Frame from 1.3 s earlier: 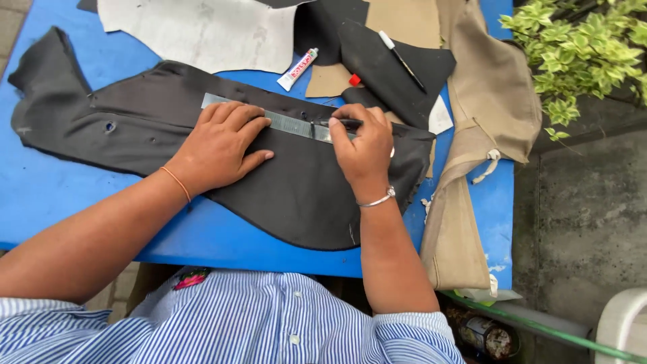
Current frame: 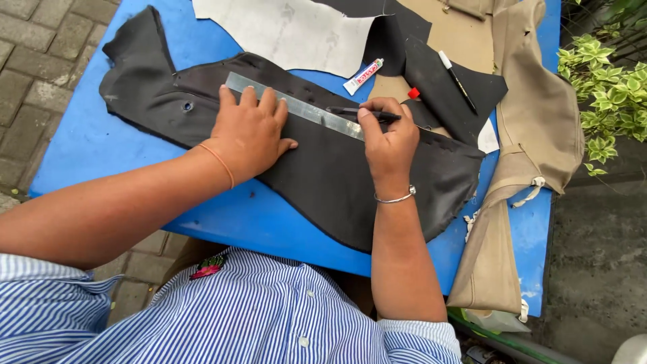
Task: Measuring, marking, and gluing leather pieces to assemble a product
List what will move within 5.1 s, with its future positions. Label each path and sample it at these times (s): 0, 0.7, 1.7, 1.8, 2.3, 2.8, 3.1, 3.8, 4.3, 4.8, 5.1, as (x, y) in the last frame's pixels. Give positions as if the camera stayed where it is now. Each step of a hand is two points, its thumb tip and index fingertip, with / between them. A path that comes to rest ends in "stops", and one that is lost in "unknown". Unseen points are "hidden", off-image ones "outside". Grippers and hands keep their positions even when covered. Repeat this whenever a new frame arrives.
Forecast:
steel ruler: (315, 114) (295, 105) (297, 107) (297, 107) (299, 106) (300, 106) (300, 107) (301, 105) (300, 105) (304, 104) (305, 104)
black pen: (366, 113) (272, 51) (298, 71) (296, 70) (326, 85) (355, 99) (354, 101) (375, 107) (396, 115) (415, 124) (409, 125)
left hand: (291, 144)/(280, 103) (275, 142)/(264, 93) (274, 147)/(264, 98) (274, 148)/(264, 97) (279, 148)/(266, 97) (287, 147)/(276, 102) (299, 150)/(300, 103) (315, 154)/(315, 114) (319, 163)/(317, 113) (317, 162)/(323, 116) (318, 163)/(323, 118)
right hand: (363, 109)/(363, 106) (268, 53)/(265, 49) (295, 69)/(292, 73) (293, 69)/(290, 72) (322, 85)/(319, 89) (353, 98)/(349, 103) (341, 99)/(346, 101) (361, 106)/(363, 107) (386, 116)/(384, 119) (405, 121)/(403, 123) (396, 122)/(396, 125)

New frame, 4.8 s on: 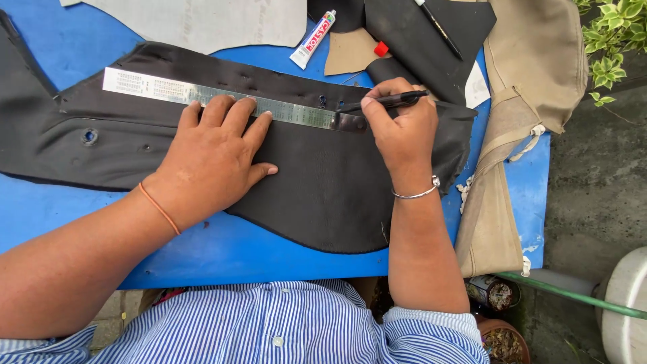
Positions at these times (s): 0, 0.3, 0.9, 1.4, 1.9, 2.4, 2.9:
steel ruler: (239, 102) (239, 102) (258, 115) (323, 124) (329, 126) (325, 125) (324, 123)
black pen: (384, 101) (377, 105) (396, 99) (394, 100) (423, 102) (437, 103) (466, 104)
left hand: (273, 169)/(266, 113) (274, 171)/(267, 115) (300, 187)/(286, 125) (368, 183)/(343, 134) (365, 180)/(347, 136) (361, 181)/(345, 137) (358, 181)/(346, 134)
right hand: (370, 99)/(369, 103) (359, 103)/(361, 107) (383, 100)/(385, 103) (386, 104)/(384, 105) (412, 105)/(409, 107) (426, 107)/(423, 110) (471, 97)/(458, 115)

